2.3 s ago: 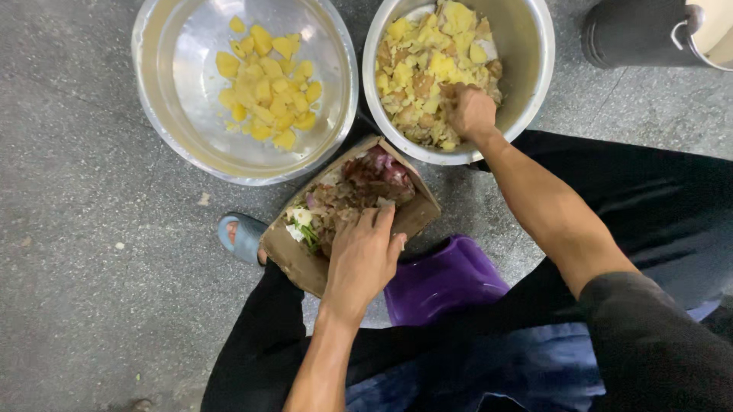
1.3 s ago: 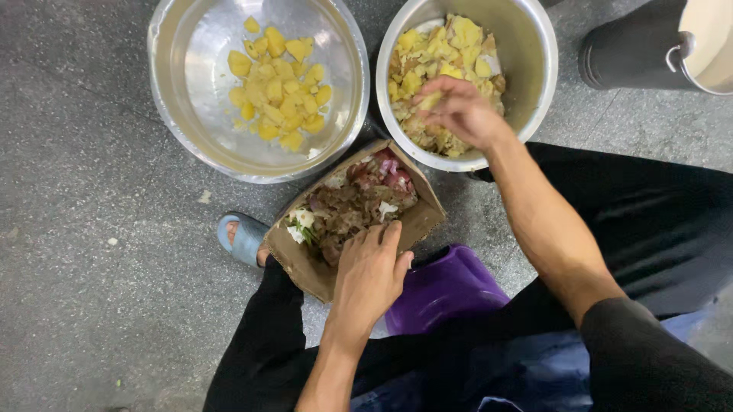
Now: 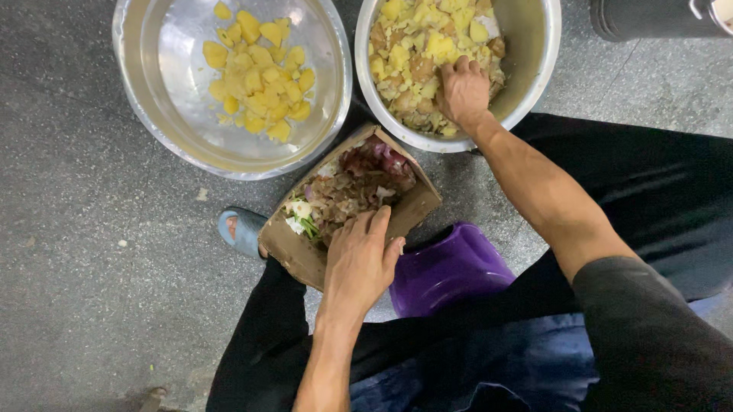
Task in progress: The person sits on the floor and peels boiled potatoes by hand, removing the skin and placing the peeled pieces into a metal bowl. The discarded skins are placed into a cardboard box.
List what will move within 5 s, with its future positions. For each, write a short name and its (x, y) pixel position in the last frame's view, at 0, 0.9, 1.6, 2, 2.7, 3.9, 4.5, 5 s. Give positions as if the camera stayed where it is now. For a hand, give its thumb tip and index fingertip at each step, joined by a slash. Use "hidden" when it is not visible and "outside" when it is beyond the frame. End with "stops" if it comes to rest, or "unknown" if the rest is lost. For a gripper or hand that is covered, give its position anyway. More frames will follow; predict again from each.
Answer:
left hand: (400, 241)/(385, 209) (397, 242)/(384, 210) (393, 263)/(378, 225) (378, 283)/(361, 244) (374, 276)/(357, 242) (375, 266)/(357, 230) (381, 255)/(365, 221) (379, 247)/(365, 210)
right hand: (440, 93)/(446, 76) (488, 72)/(483, 69) (484, 88)/(477, 81) (495, 69)/(500, 71) (495, 86)/(489, 82) (469, 79)/(476, 74) (487, 69)/(485, 70) (495, 64)/(497, 64)

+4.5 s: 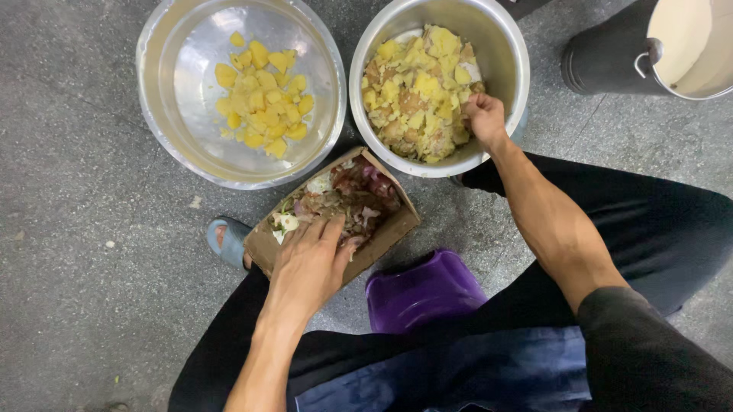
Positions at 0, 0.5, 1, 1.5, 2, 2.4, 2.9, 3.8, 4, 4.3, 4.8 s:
boiled potato piece with skin: hidden (470, 108) (342, 125) (260, 115) (268, 121) (269, 117) (259, 151) (267, 177) (280, 174) (282, 185) (289, 191)
left hand: (352, 246)/(341, 214) (351, 238)/(341, 203) (339, 176)/(298, 117) (250, 122)/(248, 104) (257, 120)/(253, 105) (262, 127)/(254, 103) (264, 154)/(260, 143) (274, 186)/(256, 165) (286, 185)/(274, 163) (290, 192)/(277, 175) (283, 202)/(278, 176)
right hand: (465, 104)/(464, 104) (471, 97)/(473, 97) (356, 118)/(352, 117) (266, 111)/(260, 106) (266, 110)/(264, 113) (265, 101)/(262, 107) (276, 145)/(257, 115) (292, 185)/(280, 174) (299, 190)/(294, 179) (304, 187)/(293, 188) (309, 199)/(298, 203)

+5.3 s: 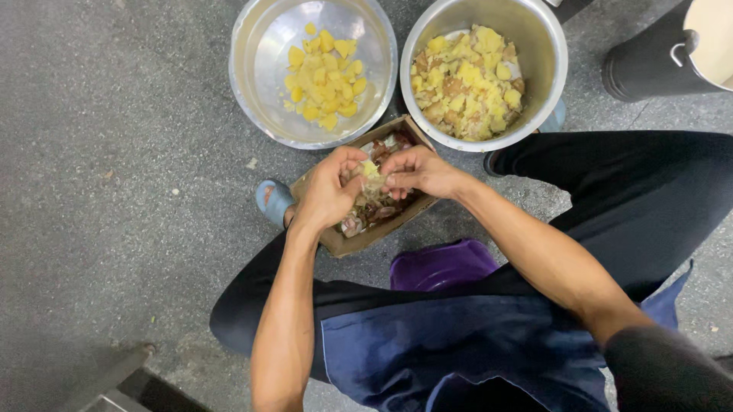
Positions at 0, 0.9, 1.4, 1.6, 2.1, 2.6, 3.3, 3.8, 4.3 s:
boiled potato piece with skin: (370, 172) (356, 165) (361, 175) (360, 176) (354, 167) (364, 168) (341, 168) (335, 167) (345, 171)
left hand: (362, 181)/(363, 160) (352, 174)/(348, 154) (350, 173)/(346, 161) (350, 171)/(347, 161) (344, 168)/(341, 158) (351, 173)/(349, 162) (337, 172)/(333, 161) (332, 168)/(326, 159) (342, 171)/(338, 163)
right hand: (388, 181)/(383, 181) (358, 172)/(354, 158) (371, 160)/(362, 160) (372, 171)/(367, 163) (373, 157)/(371, 149) (364, 178)/(363, 166) (386, 104)/(383, 108) (347, 175)/(340, 161) (352, 171)/(353, 162)

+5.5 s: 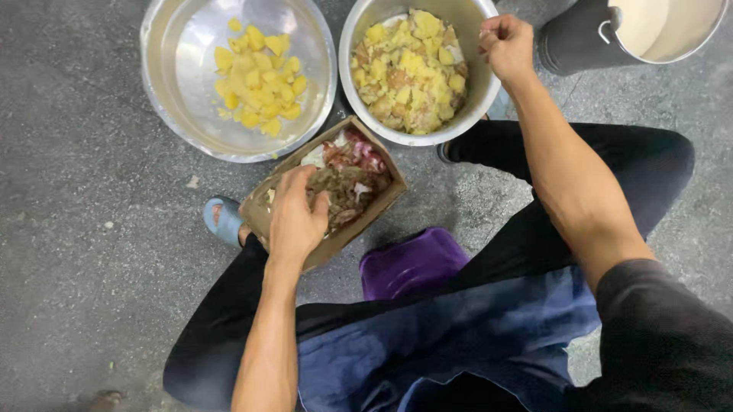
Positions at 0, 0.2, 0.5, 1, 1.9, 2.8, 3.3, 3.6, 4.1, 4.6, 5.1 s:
yellow peeled potato chunk: hidden hidden hidden (413, 82) (244, 150) stops
potato piece with large loose brown skin: hidden hidden hidden hidden hidden (452, 66) (411, 77) (350, 123) (326, 136) (284, 127) (287, 103)
left hand: (324, 196)/(311, 168) (340, 182)/(328, 152) (347, 180)/(338, 152) (344, 185)/(335, 159) (349, 190)/(345, 165) (351, 181)/(346, 164) (353, 143)/(342, 119) (357, 140)/(339, 110) (313, 128)/(315, 112) (266, 106)/(261, 90) (279, 114)/(276, 95)
right hand: (481, 33)/(481, 29) (469, 41)/(466, 38) (453, 83)/(466, 62) (409, 63)/(395, 70) (445, 82)/(455, 74) (460, 62)/(458, 55) (427, 77)/(416, 66) (365, 116)/(354, 108) (333, 127)/(328, 124) (293, 114)/(285, 107) (287, 92)/(276, 85)

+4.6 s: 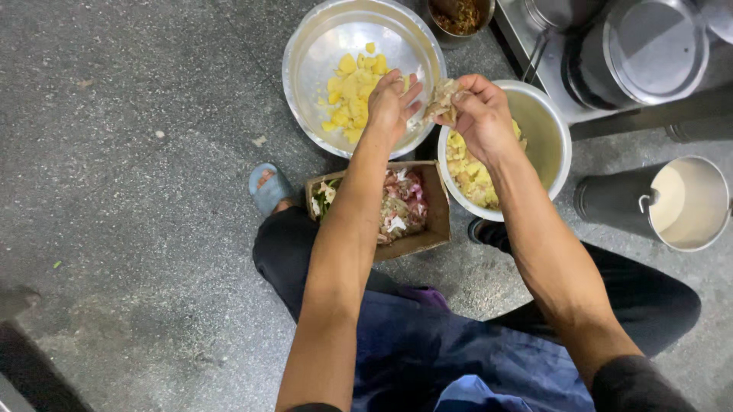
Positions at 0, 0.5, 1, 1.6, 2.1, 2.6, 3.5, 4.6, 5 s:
potato piece with large loose brown skin: (442, 102) (437, 90) (437, 102) (452, 94) (454, 95) (456, 104) (417, 118) (446, 121) (449, 126)
left hand: (400, 84)/(400, 71) (417, 94)/(420, 81) (425, 92)/(424, 84) (438, 97)/(442, 77) (440, 98)/(448, 81) (429, 116)/(440, 92) (408, 92)/(419, 90) (442, 122)/(441, 114) (447, 130)/(441, 124)
right hand: (458, 97)/(456, 88) (456, 81)/(453, 71) (448, 91)/(445, 90) (466, 90)/(464, 91) (466, 95)/(458, 94) (469, 101)/(459, 102) (439, 133)/(440, 121) (451, 126)/(452, 120) (452, 130)/(451, 111)

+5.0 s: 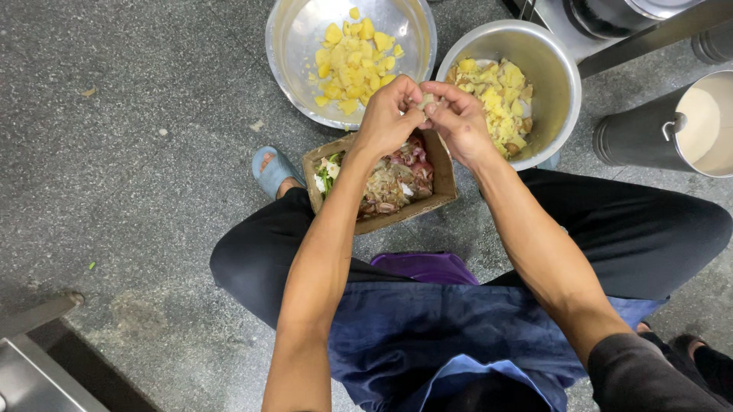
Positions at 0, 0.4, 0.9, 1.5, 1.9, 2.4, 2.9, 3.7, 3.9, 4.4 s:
potato piece with large loose brown skin: (426, 104) (424, 106) (428, 113) (432, 110) (427, 111) (429, 116) (428, 112) (427, 118) (428, 119) (429, 103)
left hand: (424, 109)/(417, 104) (419, 107)/(413, 104) (412, 110)/(409, 106) (423, 107)/(417, 108) (419, 118)/(420, 101) (421, 117)/(421, 112) (422, 123)/(423, 111) (420, 125)/(419, 118) (419, 122)/(419, 116) (388, 119)/(392, 112)
right hand: (430, 108)/(426, 88) (433, 111)/(426, 94) (432, 119)/(425, 105) (433, 114)/(428, 100) (443, 108)/(433, 96) (435, 117)/(428, 107) (434, 123)/(429, 107) (431, 126)/(423, 114) (430, 122)/(424, 115) (431, 114)/(426, 101)

